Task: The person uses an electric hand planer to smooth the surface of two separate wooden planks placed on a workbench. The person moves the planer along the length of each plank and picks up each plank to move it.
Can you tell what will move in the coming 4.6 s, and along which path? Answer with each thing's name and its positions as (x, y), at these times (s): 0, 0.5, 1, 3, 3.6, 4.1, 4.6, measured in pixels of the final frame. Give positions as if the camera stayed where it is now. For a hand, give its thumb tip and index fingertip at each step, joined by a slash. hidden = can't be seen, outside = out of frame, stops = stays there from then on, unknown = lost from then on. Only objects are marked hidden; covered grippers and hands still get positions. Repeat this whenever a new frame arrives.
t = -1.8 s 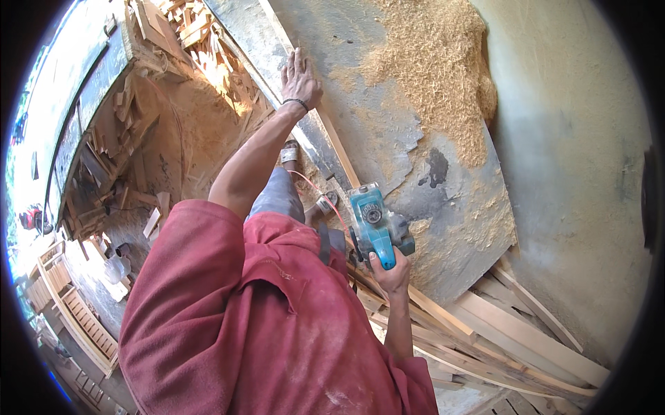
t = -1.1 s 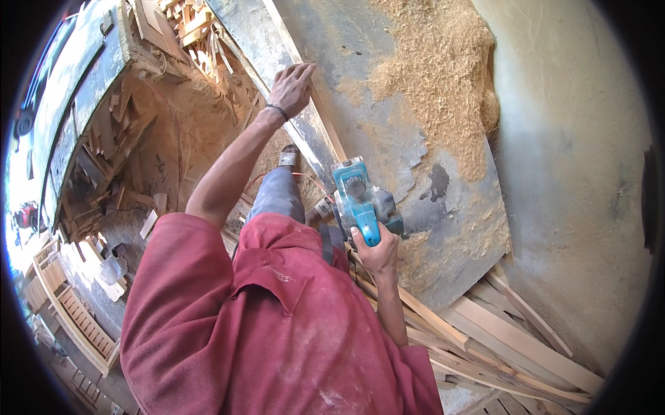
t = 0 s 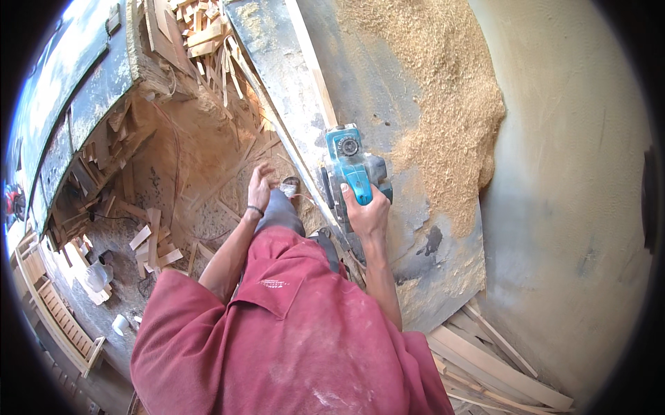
teal electric hand planer: (351, 171) (334, 103) (320, 59) (420, 278) (418, 259) stops
pale smooth wooden plank: (323, 102) (323, 102) (323, 102) (347, 168) (376, 232) (390, 222) (393, 229)
left hand: (265, 180)/(266, 162) (245, 188)/(243, 171) (251, 188)/(249, 175) (362, 226)/(322, 204) (367, 251)/(376, 236) (382, 260)/(402, 247) (386, 272)/(400, 246)
right hand: (345, 186)/(355, 195) (339, 98)/(343, 113) (328, 31)/(332, 48) (421, 278)/(418, 283) (420, 260)/(419, 266) (420, 261)/(419, 266) (441, 272)/(442, 260)

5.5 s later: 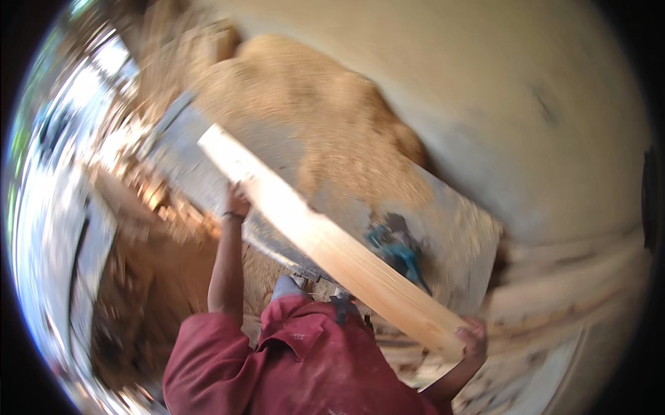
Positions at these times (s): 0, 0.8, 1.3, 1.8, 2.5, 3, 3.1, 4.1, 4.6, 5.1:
pale smooth wooden plank: (317, 237) (470, 282) (500, 376) (468, 334) (453, 341) (450, 326) stops
rough brown wooden plank: hidden (345, 369) (345, 369) (345, 369) (345, 369) (345, 369) (344, 366) (337, 397) (437, 414) (339, 194)
left hand: (235, 182)/(243, 180) (462, 296)/(470, 278) (458, 370)/(463, 356) (427, 341)/(433, 330) (323, 294)/(326, 288) (265, 278)/(263, 274) (252, 280)/(250, 276) (332, 321)/(341, 312) (371, 398)/(404, 382) (319, 151)/(352, 160)
right hand: (454, 333)/(454, 319) (495, 394)/(517, 390) unknown

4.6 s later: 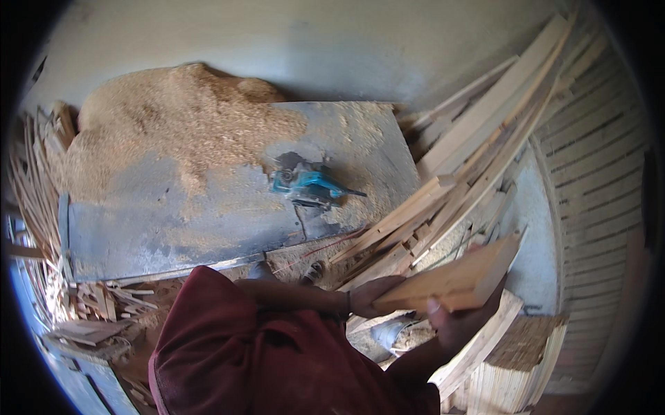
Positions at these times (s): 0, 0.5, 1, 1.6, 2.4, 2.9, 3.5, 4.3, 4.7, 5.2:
rough brown wooden plank: (452, 282) (203, 169) (204, 240) (166, 245) (190, 239) (190, 239) (181, 238) (180, 244) (198, 241) (178, 241)
left hand: (390, 313)/(402, 278) (156, 146)/(189, 132) (142, 222)/(153, 216) (246, 316)/(246, 316) (287, 299)/(284, 300) (301, 282)/(285, 288) (299, 234)/(264, 240) (266, 250)/(259, 260) (292, 256)/(283, 258) (258, 258)/(250, 271)
right hand: (427, 309)/(490, 249) (350, 263)/(343, 258) (329, 259)/(339, 252) (220, 238)/(238, 226) (287, 175)/(288, 163) (302, 181)/(301, 171) (302, 181)/(306, 183) stops

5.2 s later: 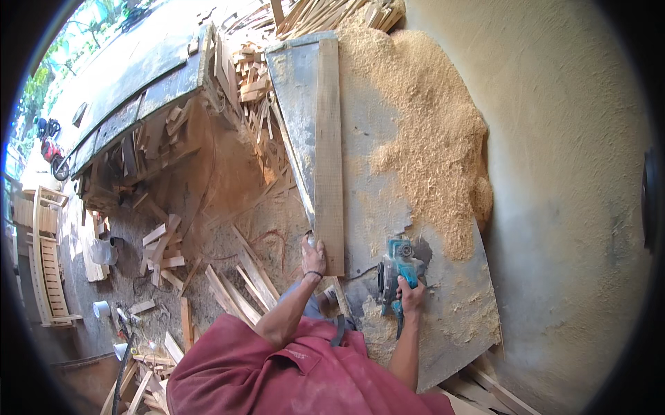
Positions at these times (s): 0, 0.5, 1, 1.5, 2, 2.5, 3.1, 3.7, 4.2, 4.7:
teal electric hand planer: (401, 272) (392, 281) (346, 291) (340, 288) (340, 274) (340, 255) (340, 224) (336, 180) (336, 150) (336, 114)
rough brown wooden plank: (328, 156) (334, 162) (340, 167) stops
red power cord: (301, 269) (301, 269) (301, 269) (301, 269) (301, 269) (301, 269) (325, 279) (301, 246) (284, 234) (289, 208)
left hand: (320, 241)/(306, 234) (310, 240)/(311, 240) (254, 288)/(254, 289) (253, 322)/(251, 322) (261, 312)/(260, 312) (286, 299)/(287, 292) (339, 334)/(347, 322) (290, 292)/(287, 292) (239, 279)/(237, 279) (238, 202)/(238, 205)
right hand: (401, 278)/(401, 285) (396, 275)/(393, 289) (348, 303)/(349, 315) (337, 300)/(340, 305) (336, 286)/(340, 291) (336, 263)/(339, 270) (336, 223)/(338, 235) (331, 167)/(334, 182) (335, 134)/(337, 151) (336, 99)/(336, 115)

